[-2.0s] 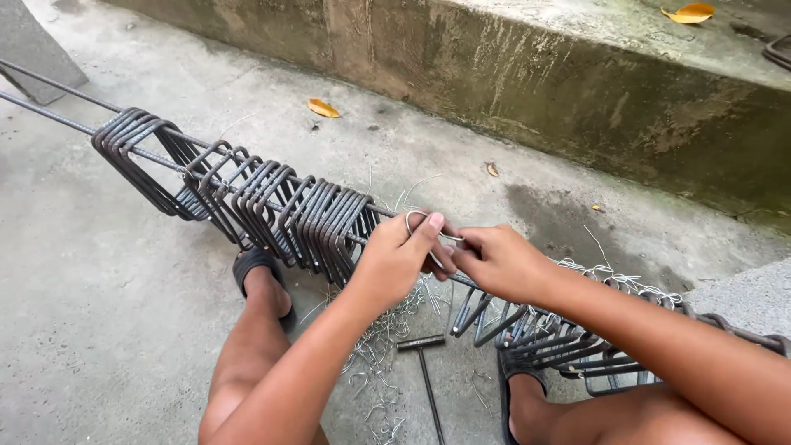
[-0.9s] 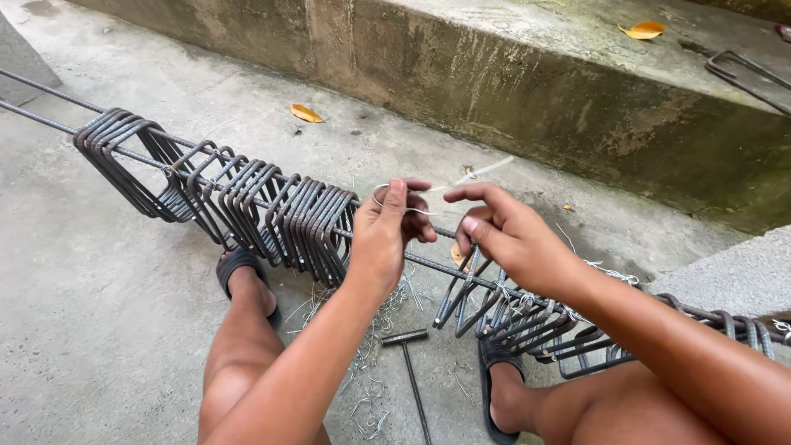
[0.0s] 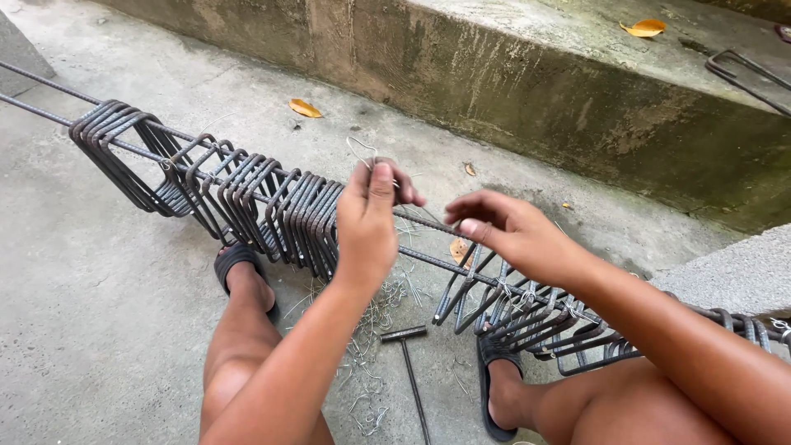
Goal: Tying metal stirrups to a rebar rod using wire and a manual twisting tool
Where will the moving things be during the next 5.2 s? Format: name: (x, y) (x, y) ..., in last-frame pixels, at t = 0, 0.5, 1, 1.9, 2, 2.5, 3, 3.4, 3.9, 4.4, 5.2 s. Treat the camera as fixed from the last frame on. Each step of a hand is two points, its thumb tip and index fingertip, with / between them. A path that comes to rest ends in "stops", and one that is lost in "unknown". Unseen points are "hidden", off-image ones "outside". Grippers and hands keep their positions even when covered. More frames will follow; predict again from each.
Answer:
thin silver tie wire: (398, 188) (458, 249) (462, 253) (461, 314) (458, 311) (458, 285) (460, 274) (467, 278) (462, 289) (483, 288) (467, 253)
left hand: (383, 167)/(406, 184) (446, 251)/(444, 250) (448, 258)/(448, 264) (440, 329)/(437, 319) (442, 320)/(434, 313) (451, 290)/(440, 279) (452, 281)/(435, 275) (446, 280)/(441, 283) (448, 299)/(426, 301) (473, 306)/(446, 316) (443, 257)/(436, 262)
right hand: (468, 222)/(453, 210) (467, 252)/(457, 222) (470, 258)/(467, 241) (482, 323)/(460, 315) (477, 320)/(456, 310) (465, 282)/(497, 316) (468, 276)/(514, 294) (477, 286)/(519, 300) (481, 294)/(525, 302) (507, 285)/(552, 293) (489, 251)/(524, 274)

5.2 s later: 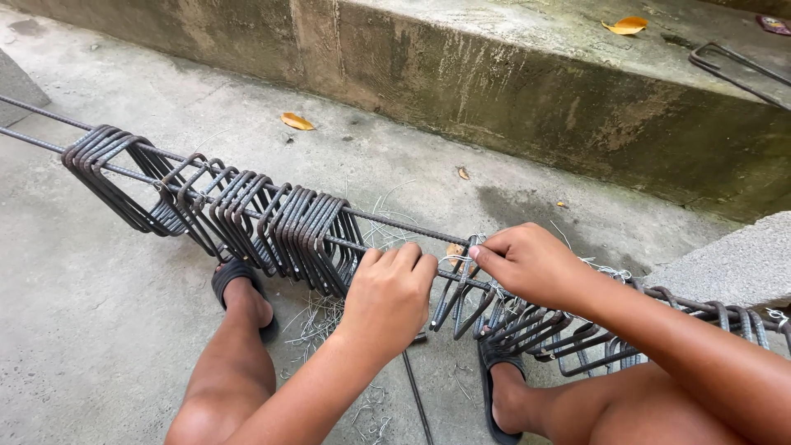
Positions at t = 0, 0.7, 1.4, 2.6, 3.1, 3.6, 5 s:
thin silver tie wire: (455, 260) (436, 276) (448, 266) (447, 266) (442, 261) (446, 273) (457, 264)
left hand: (430, 265)/(424, 271) (422, 277)/(400, 291) (449, 274)/(415, 287) (440, 272)/(423, 260) (425, 255)/(432, 258) (434, 278)/(434, 308) (446, 270)/(432, 287)
right hand: (477, 256)/(513, 278) (461, 274)/(503, 286) (463, 261)/(503, 283) (465, 264)/(504, 278) (460, 259)/(457, 243) (457, 267)/(452, 274) (473, 263)/(461, 257)

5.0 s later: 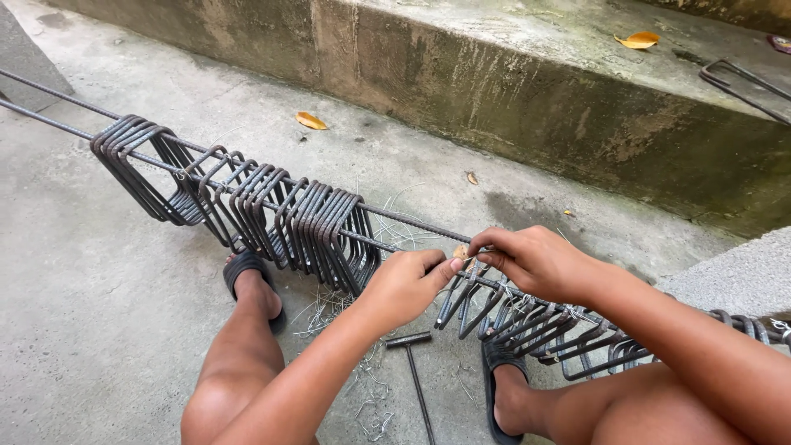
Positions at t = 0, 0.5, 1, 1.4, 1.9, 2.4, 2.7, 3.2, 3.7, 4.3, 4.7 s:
thin silver tie wire: (468, 260) (468, 279) (474, 284) (471, 289) (477, 315) (473, 297) (465, 283) (460, 269) (458, 260) (441, 258) (411, 238)
left hand: (457, 264)/(443, 281) (467, 290)/(446, 320) (469, 284)/(443, 318) (466, 295)/(447, 311) (463, 319)/(450, 312) (457, 301)/(447, 295) (447, 285)/(438, 287) (453, 276)/(441, 287) (454, 270)/(450, 288) (435, 267)/(431, 295) (396, 254)/(396, 282)
right hand: (484, 259)/(473, 253) (484, 269)/(478, 277) (484, 277)/(476, 288) (482, 280)/(483, 292) (494, 307)/(518, 322) (490, 303)/(499, 313) (474, 287)/(488, 290) (471, 266)/(485, 276) (459, 260)/(488, 275) (438, 246)/(470, 269) (457, 201)/(450, 199)

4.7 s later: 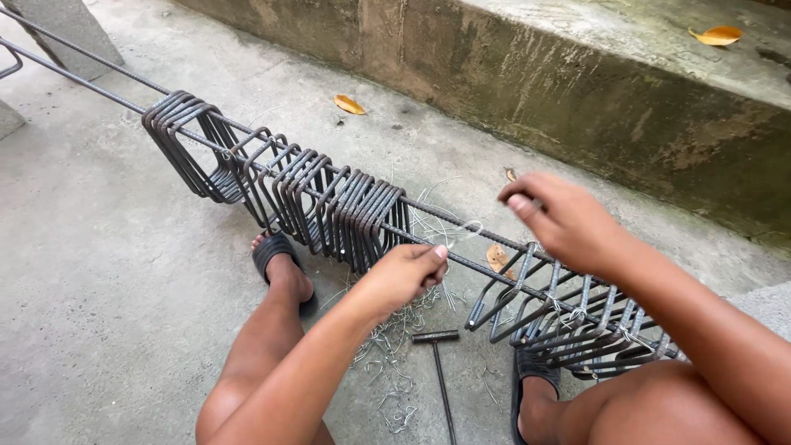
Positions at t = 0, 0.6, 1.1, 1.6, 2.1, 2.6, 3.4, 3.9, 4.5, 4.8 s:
thin silver tie wire: (460, 235) (470, 245) (520, 229) (512, 229) (477, 227) (481, 228) (501, 234) stops
left hand: (443, 250)/(441, 279) (456, 250)/(458, 274) (496, 227)/(484, 245) (494, 224)/(489, 249) (457, 207)/(467, 241) (473, 210)/(477, 244) (486, 222)/(499, 254) (495, 224)/(500, 258) (492, 226)/(493, 262) (489, 223)/(489, 258)
right hand: (515, 201)/(505, 198) (497, 236)/(490, 230) (544, 230)/(539, 216) (537, 231)/(525, 224) (488, 235)/(476, 228) (495, 236)/(492, 240) (517, 241)/(514, 244) (517, 244)/(502, 256) (515, 243)/(503, 258) (513, 254)/(498, 244)

